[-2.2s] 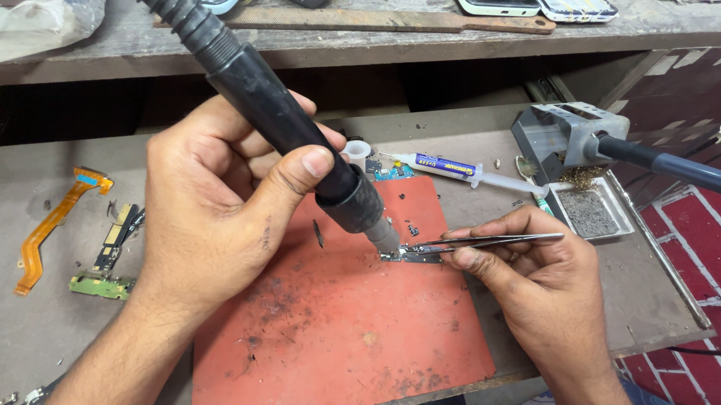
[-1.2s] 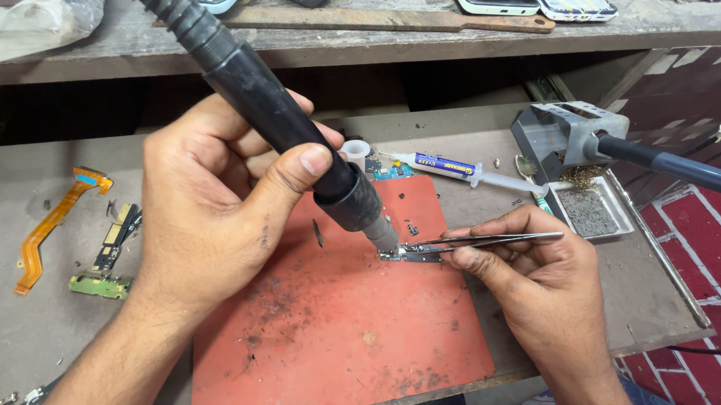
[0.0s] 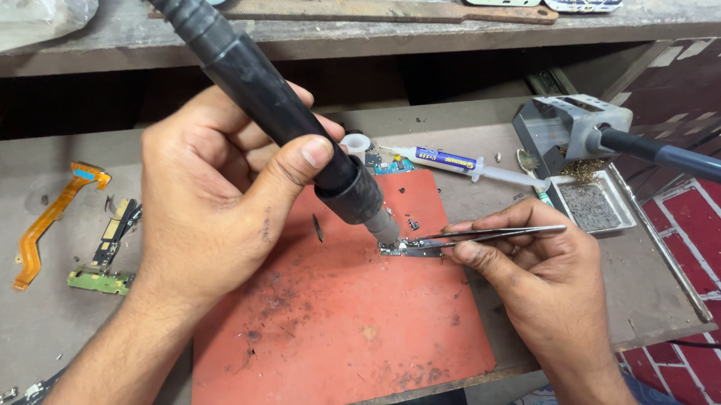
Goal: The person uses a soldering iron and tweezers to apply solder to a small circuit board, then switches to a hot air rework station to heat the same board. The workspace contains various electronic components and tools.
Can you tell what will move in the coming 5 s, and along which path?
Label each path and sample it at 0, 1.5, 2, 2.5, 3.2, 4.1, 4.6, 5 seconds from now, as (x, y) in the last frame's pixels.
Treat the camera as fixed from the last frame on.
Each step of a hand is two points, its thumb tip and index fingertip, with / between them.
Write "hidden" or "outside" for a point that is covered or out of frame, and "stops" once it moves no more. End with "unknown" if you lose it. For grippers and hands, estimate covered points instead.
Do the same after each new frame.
black hot air gun: (294, 127) (284, 126) (281, 120) (282, 139) (289, 136) (303, 140) (298, 135) (293, 137)
left hand: (321, 139)/(311, 98) (312, 138)/(301, 99) (305, 137)/(297, 96) (295, 139)/(281, 101) (302, 134)/(287, 100) (311, 132)/(292, 96) (307, 134)/(282, 95) (299, 130)/(275, 87)
right hand: (467, 243)/(476, 229) (468, 241)/(479, 230) (462, 243)/(478, 229) (460, 248)/(475, 233) (462, 246)/(478, 232) (472, 241)/(491, 224) stops

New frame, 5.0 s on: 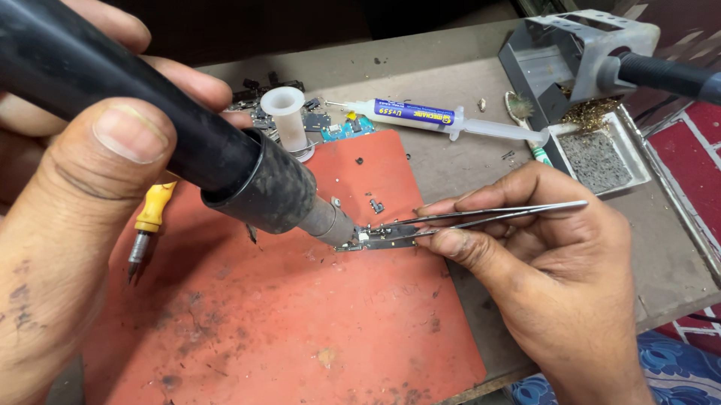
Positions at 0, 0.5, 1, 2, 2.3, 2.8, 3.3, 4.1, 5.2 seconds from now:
black hot air gun: (160, 113) (155, 104) (167, 109) (152, 97) (151, 97) (149, 97) (149, 96) stops
left hand: (146, 100)/(124, 34) (165, 101)/(134, 40) (177, 110)/(147, 51) (163, 99)/(134, 37) (162, 97)/(131, 37) (159, 92)/(128, 32) (158, 94)/(128, 34) (162, 96)/(134, 31) (165, 94)/(132, 35)

